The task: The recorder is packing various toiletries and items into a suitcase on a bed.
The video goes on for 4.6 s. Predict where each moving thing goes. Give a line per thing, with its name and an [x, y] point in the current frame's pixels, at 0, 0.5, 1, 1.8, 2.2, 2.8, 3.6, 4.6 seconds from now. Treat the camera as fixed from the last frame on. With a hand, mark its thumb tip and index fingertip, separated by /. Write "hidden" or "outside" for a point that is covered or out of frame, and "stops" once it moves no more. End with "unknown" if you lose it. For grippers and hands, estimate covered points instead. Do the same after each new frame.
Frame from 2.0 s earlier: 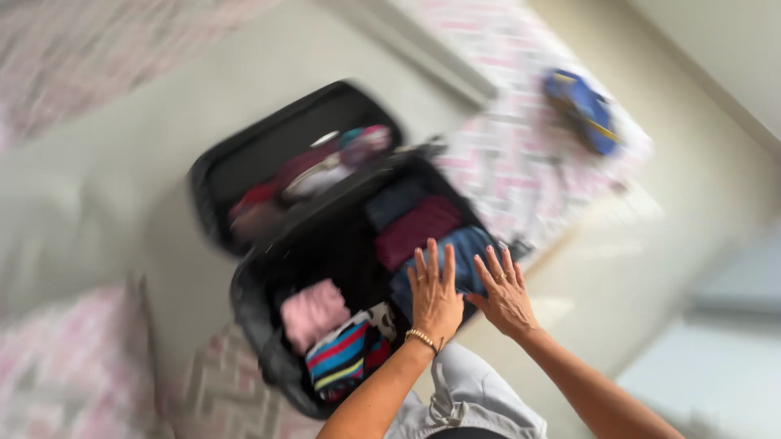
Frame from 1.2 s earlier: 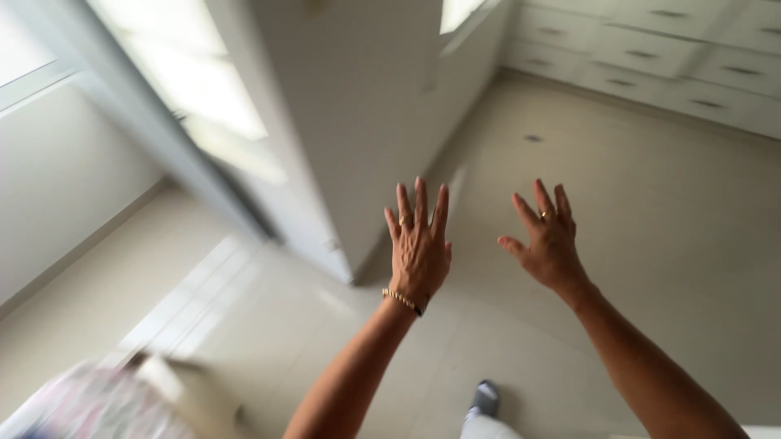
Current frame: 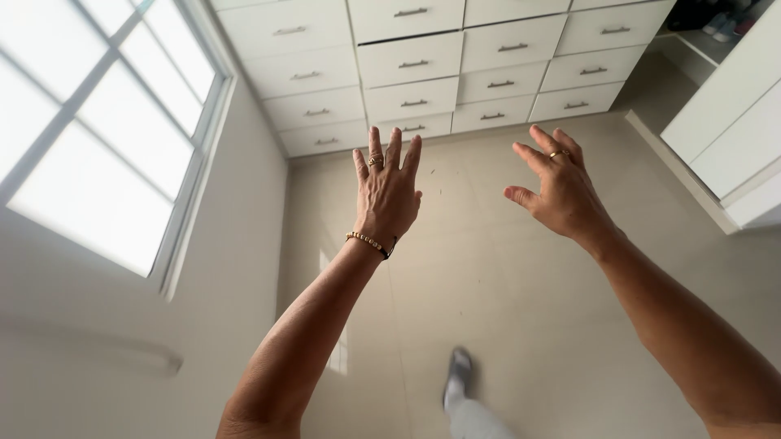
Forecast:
bunch of pink patterned sanitary pads: hidden outside outside outside outside outside [408, 140] outside
left hand: [415, 193]/[415, 136] [431, 106]/[435, 57] [432, 93]/[433, 53] [427, 78]/[400, 67] [428, 83]/[406, 81] [411, 76]/[395, 67] [388, 171]/[373, 177] outside
right hand: [505, 195]/[518, 147] [482, 103]/[490, 65] [470, 82]/[474, 54] [425, 47]/[422, 41] [405, 87]/[394, 65] [409, 57]/[401, 51] [372, 157]/[366, 160] outside

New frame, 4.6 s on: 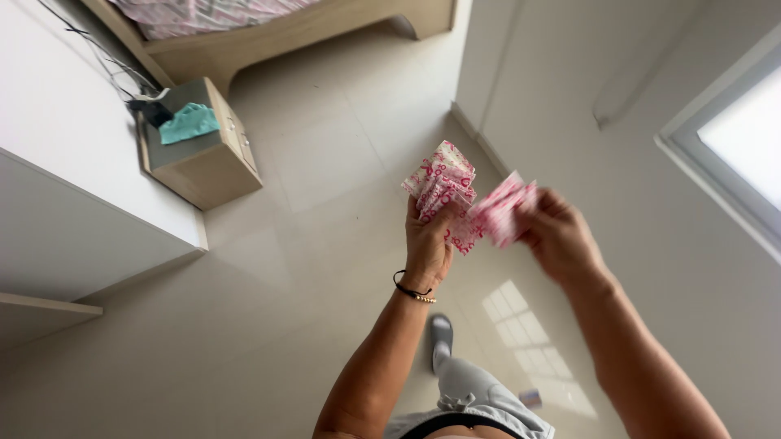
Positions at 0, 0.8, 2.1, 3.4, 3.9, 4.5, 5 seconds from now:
bunch of pink patterned sanitary pads: [458, 199] [354, 11] outside outside outside outside outside
left hand: [453, 204]/[439, 180] [360, 16]/[346, 1] outside outside outside outside outside
right hand: [525, 205]/[519, 199] [384, 31]/[379, 25] outside outside outside outside outside

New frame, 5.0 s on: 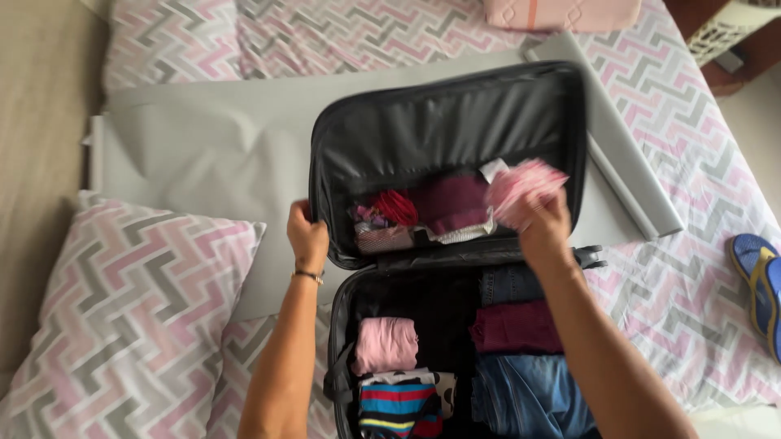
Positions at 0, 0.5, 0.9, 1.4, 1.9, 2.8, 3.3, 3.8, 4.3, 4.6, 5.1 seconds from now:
dark navy suitcase: [454, 256] [467, 336] [473, 340] [457, 354] [419, 413] [424, 388] [443, 375] [444, 375] [428, 391] [425, 399] [440, 385]
bunch of pink patterned sanitary pads: [526, 193] [740, 302] outside outside [351, 431] [367, 420] hidden hidden hidden hidden hidden
left hand: [318, 219]/[314, 203] [309, 315]/[303, 305] [311, 422]/[313, 397] outside/[360, 435] outside outside [377, 438]/[338, 437] [376, 430]/[355, 424] outside/[354, 428] outside/[354, 428] [361, 433]/[366, 419]
right hand: [530, 193]/[535, 174] [768, 323]/[743, 257] outside outside/[539, 426] [357, 433]/[337, 430] [352, 384]/[349, 383] [348, 299]/[365, 290] [349, 338]/[360, 331] [342, 352]/[348, 353] [354, 394]/[357, 392] [361, 424]/[364, 416]

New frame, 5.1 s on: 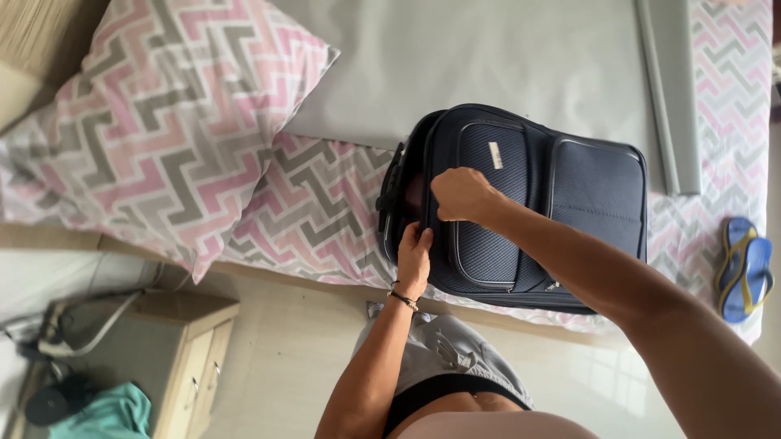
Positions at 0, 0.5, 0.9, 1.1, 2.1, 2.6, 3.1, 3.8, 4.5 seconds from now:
dark navy suitcase: [519, 210] [576, 219] [709, 180] [692, 153] [682, 305] hidden hidden hidden hidden
left hand: [429, 231]/[431, 226] [451, 162]/[470, 164] [496, 86]/[509, 92] [591, 83]/[554, 51] outside outside unknown
right hand: [449, 212]/[454, 206] [539, 294]/[573, 223] [773, 92]/outside [746, 51]/outside outside outside outside unknown

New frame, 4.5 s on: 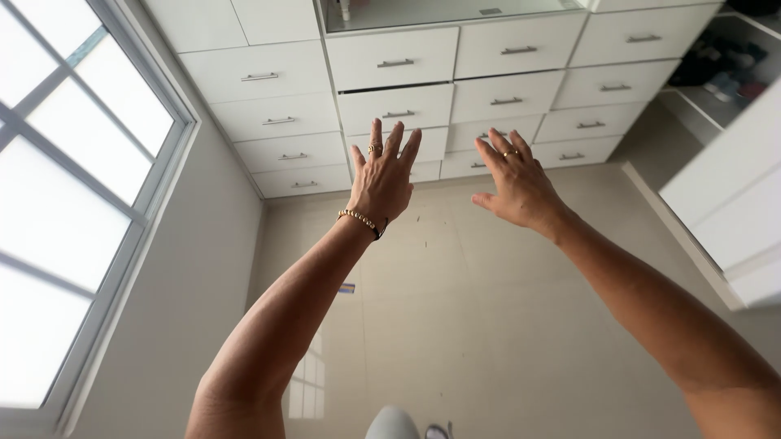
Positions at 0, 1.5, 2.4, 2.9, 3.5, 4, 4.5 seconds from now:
red cosmetic bag: hidden outside [341, 37] [388, 51] [378, 135] [302, 337] outside
left hand: [405, 187]/[416, 131] [430, 93]/[409, 39] [411, 84]/[371, 69] [376, 84]/[328, 75] [292, 173]/[342, 157] [314, 371]/[278, 352] outside
right hand: [476, 203]/[481, 142] [439, 80]/[440, 27] [357, 38]/outside [403, 41]/[393, 35] [376, 92]/[370, 85] [371, 330]/[367, 317] outside

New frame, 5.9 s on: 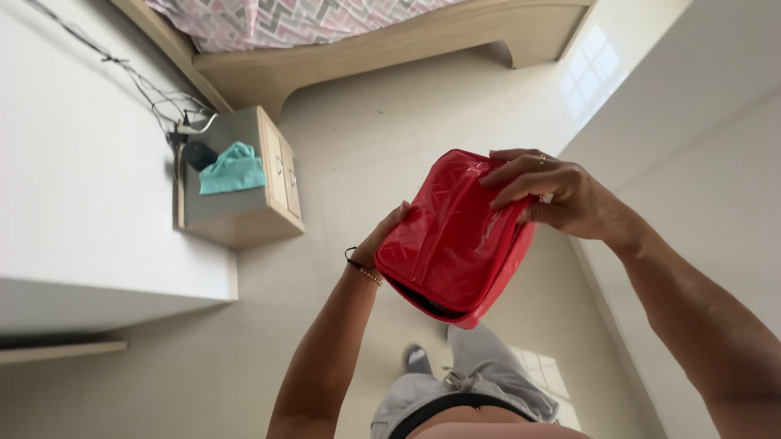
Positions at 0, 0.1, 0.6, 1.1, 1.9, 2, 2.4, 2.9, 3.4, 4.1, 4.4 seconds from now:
red cosmetic bag: [455, 238] [453, 204] [439, 44] outside outside outside outside outside outside outside outside
left hand: [409, 198]/[446, 197] [404, 168]/[441, 172] [391, 30]/[424, 34] outside outside outside outside outside outside outside outside
right hand: [508, 218]/[493, 204] [497, 168]/[485, 157] outside outside outside outside outside outside outside outside outside

